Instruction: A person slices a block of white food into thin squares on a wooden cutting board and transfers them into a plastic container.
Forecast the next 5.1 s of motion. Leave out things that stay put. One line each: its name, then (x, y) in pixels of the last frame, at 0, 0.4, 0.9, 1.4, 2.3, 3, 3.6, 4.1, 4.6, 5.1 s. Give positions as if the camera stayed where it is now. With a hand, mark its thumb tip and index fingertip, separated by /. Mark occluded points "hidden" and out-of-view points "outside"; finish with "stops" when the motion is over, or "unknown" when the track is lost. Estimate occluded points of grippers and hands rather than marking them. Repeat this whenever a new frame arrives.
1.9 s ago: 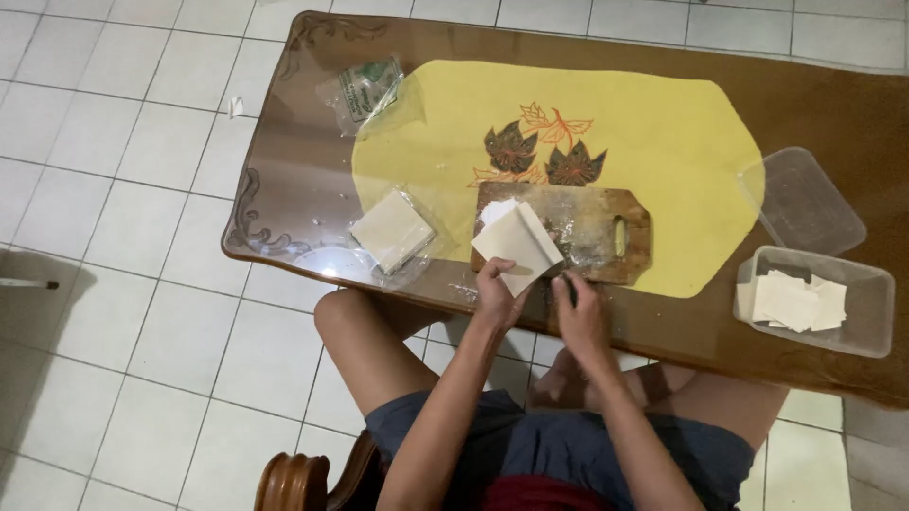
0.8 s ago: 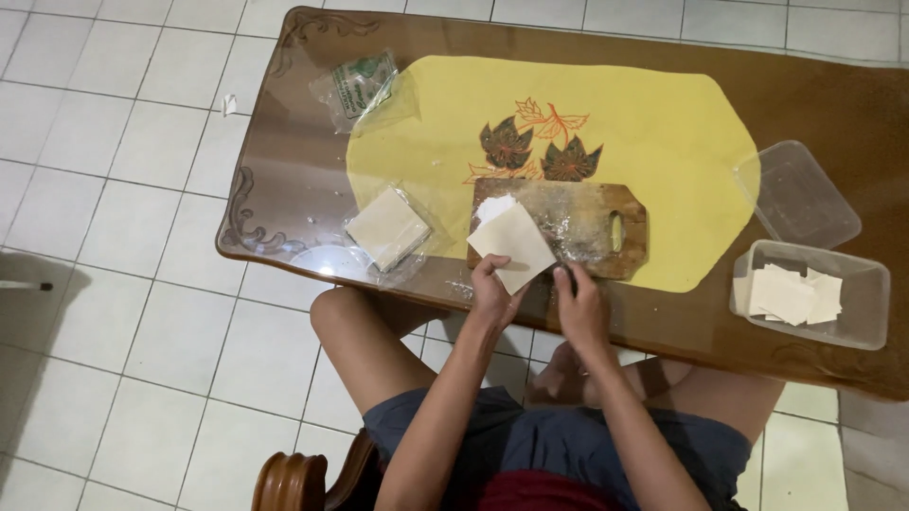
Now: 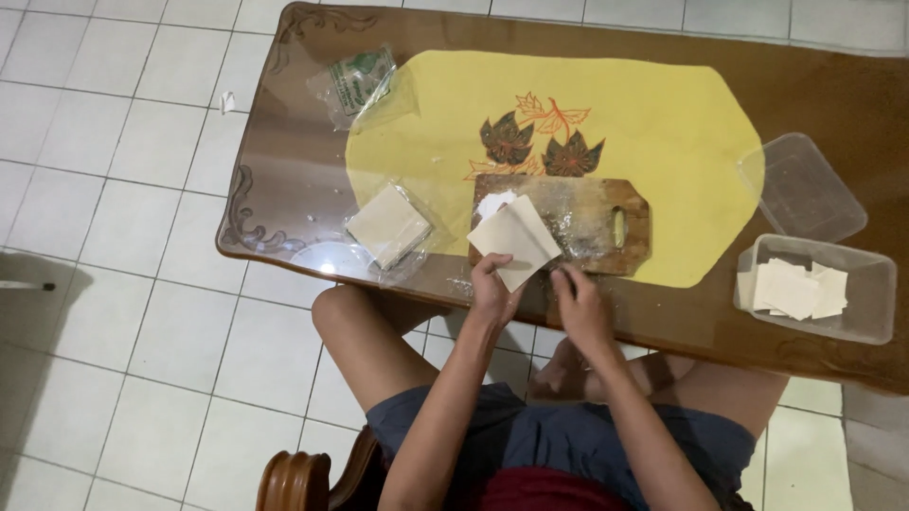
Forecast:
square white dough sheet: (514, 243) (513, 244) (512, 240) (533, 241) (512, 233) (503, 236) stops
black-handled knife: (547, 255) (560, 250) (539, 264) (593, 213) (530, 271) (537, 258) (544, 245) (521, 263) (544, 246) (552, 254)
right hand: (554, 266)/(558, 265) (559, 265)/(567, 264) (547, 274)/(552, 274) (557, 254)/(575, 244) (551, 293)/(542, 292) (551, 273)/(544, 271) (551, 260)/(553, 257) (537, 279)/(531, 278) (555, 260)/(551, 261) (552, 268)/(545, 268)

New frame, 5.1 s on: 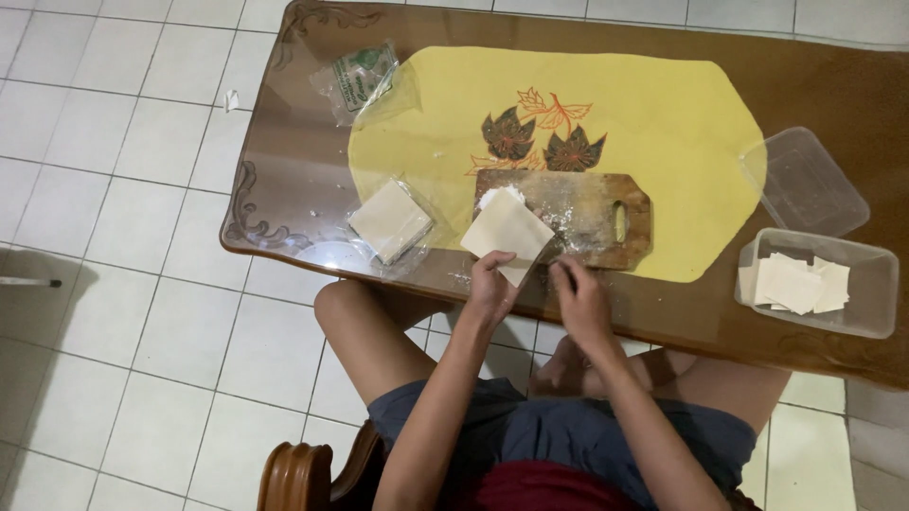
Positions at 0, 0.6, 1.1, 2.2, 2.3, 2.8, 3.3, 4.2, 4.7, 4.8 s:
square white dough sheet: (507, 234) (512, 239) (519, 236) (522, 248) (524, 246) (517, 243) stops
black-handled knife: (554, 251) (568, 237) (571, 231) (576, 254) (542, 282) (556, 250) (534, 272) (550, 268) (576, 247) (580, 238)
left hand: (516, 256)/(521, 237) (514, 255)/(523, 240) (529, 257)/(531, 238) (524, 259)/(533, 239) (526, 248)/(539, 217) (517, 259)/(527, 226) (512, 260)/(527, 234) stops
right hand: (553, 265)/(547, 265) (571, 249)/(567, 247) (554, 265)/(555, 261) (587, 273)/(578, 271) (562, 300)/(558, 288) (571, 267)/(570, 262) (543, 282)/(543, 274) (566, 282)/(560, 275) (586, 269)/(574, 272) (569, 266)/(565, 263)

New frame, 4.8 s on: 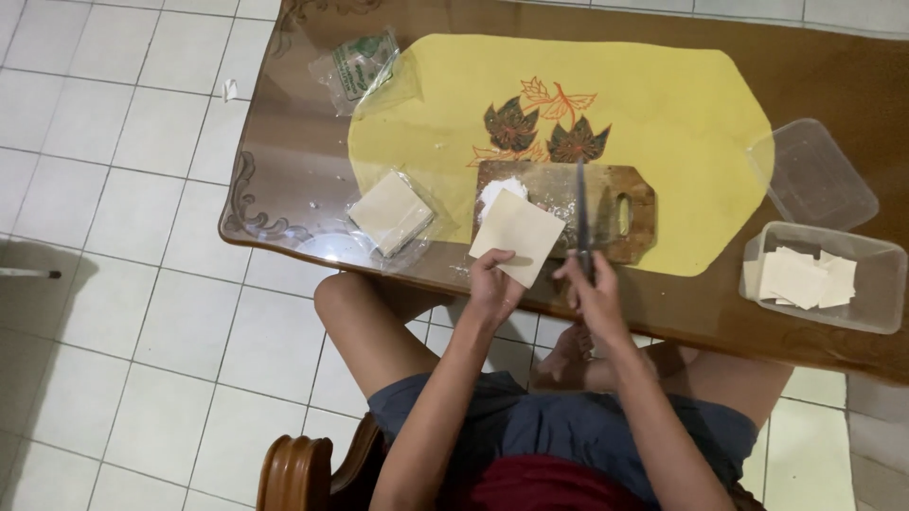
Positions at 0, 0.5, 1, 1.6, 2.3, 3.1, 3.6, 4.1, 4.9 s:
square white dough sheet: (517, 237) (544, 228) (536, 228) (518, 227) (520, 228) (522, 231) (524, 229) (523, 234) (541, 239)
black-handled knife: (582, 230) (620, 188) (560, 254) (564, 243) (548, 254) (579, 242) (547, 257) (565, 251) (603, 205)
left hand: (514, 248)/(524, 224) (521, 256)/(540, 221) (528, 247)/(533, 237) (514, 238)/(523, 225) (513, 242)/(523, 231) (518, 244)/(525, 234) (520, 248)/(524, 233) (521, 245)/(527, 231) (548, 246)/(548, 232)
right hand: (571, 258)/(566, 256) (585, 243)/(602, 221) (573, 273)/(566, 272) (573, 261)/(568, 258) (560, 264)/(556, 260) (584, 255)/(580, 253) (560, 271)/(559, 269) (567, 266)/(562, 261) (566, 255)/(579, 245)

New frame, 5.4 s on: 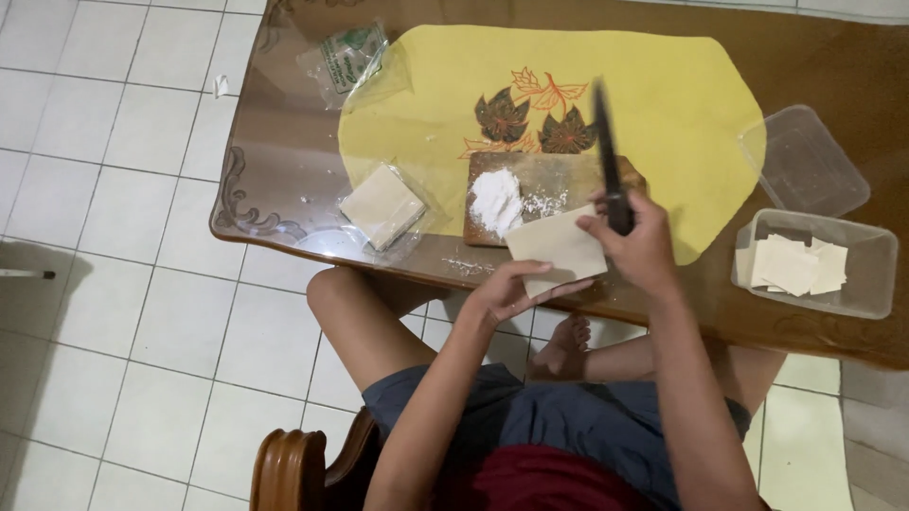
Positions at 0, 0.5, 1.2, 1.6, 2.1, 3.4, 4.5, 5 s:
square white dough sheet: (557, 251) (524, 222) (512, 221) (512, 227) (508, 229) (537, 227) (515, 241) (511, 240)
black-handled knife: (609, 163) (541, 263) (553, 243) (554, 227) (549, 239) (612, 183) (553, 229) (535, 262)
left hand: (553, 266)/(575, 234) (524, 249)/(530, 227) (514, 243)/(521, 217) (516, 244)/(523, 223) (516, 240)/(523, 219) (507, 248)/(526, 211) (495, 247)/(517, 224) (500, 244)/(527, 200)
right hand: (575, 222)/(593, 200) (561, 287)/(552, 286) (560, 253)/(557, 247) (562, 248)/(563, 241) (553, 250)/(557, 250) (571, 235)/(584, 225) (561, 249)/(561, 251) (544, 276)/(546, 272)

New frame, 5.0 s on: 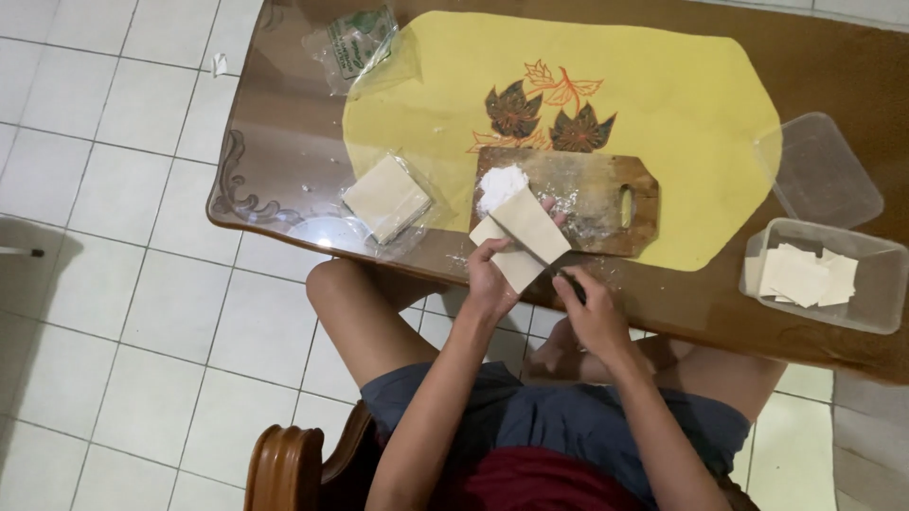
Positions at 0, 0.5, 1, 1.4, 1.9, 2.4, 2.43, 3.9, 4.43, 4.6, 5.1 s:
square white dough sheet: (520, 238) (521, 237) (525, 243) (530, 247) (528, 245) (521, 245) (520, 245) (509, 264) (502, 261) (503, 263) (497, 267)
black-handled knife: (543, 261) (571, 238) (562, 246) (568, 241) (560, 244) (594, 232) (594, 231) (556, 238) (587, 230) (590, 239) (541, 235)
left hand: (508, 242)/(538, 198) (504, 241)/(524, 223) (514, 241)/(541, 202) (517, 236)/(541, 217) (518, 232)/(542, 216) (514, 231)/(538, 215) (512, 233)/(535, 218) (488, 252)/(513, 231) (487, 262)/(512, 226) (485, 263)/(512, 226) (479, 264)/(504, 233)
right hand: (551, 276)/(552, 272) (580, 254)/(579, 252) (568, 262)/(569, 258) (574, 261)/(574, 257) (570, 260)/(570, 259) (598, 251)/(588, 253) (601, 252)/(589, 254) (559, 276)/(559, 252) (581, 270)/(585, 244) (588, 279)/(592, 254) (541, 277)/(541, 242)

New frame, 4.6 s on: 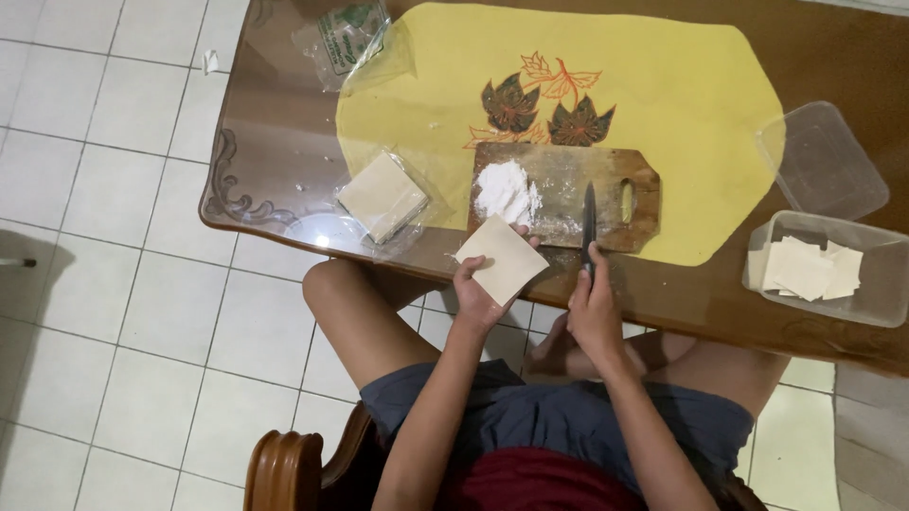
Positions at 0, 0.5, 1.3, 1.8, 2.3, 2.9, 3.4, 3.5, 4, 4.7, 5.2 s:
square white dough sheet: (501, 260) (495, 264) (443, 263) (443, 265) (445, 265) (443, 267) (447, 259) (451, 257) (445, 261) stops
black-handled knife: (589, 234) (539, 231) (530, 226) (520, 216) (504, 221) (523, 228) (564, 227) (559, 226) (544, 219) (528, 219) (519, 223)
left hand: (483, 261)/(509, 222) (476, 261)/(501, 229) (423, 272)/(441, 223) (424, 275)/(442, 226) (426, 274)/(444, 225) (425, 276)/(443, 228) (430, 268)/(445, 218) (433, 264)/(449, 214) (430, 248)/(445, 220) (427, 269)/(442, 221) (426, 269)/(442, 221)
right hand: (588, 275)/(591, 250) (539, 274)/(539, 239) (529, 255)/(534, 223) (517, 254)/(517, 219) (513, 264)/(504, 231) (534, 271)/(526, 239) (571, 270)/(568, 238) (565, 267)/(562, 239) (549, 253)/(544, 227) (530, 259)/(524, 228) (527, 269)/(520, 240)

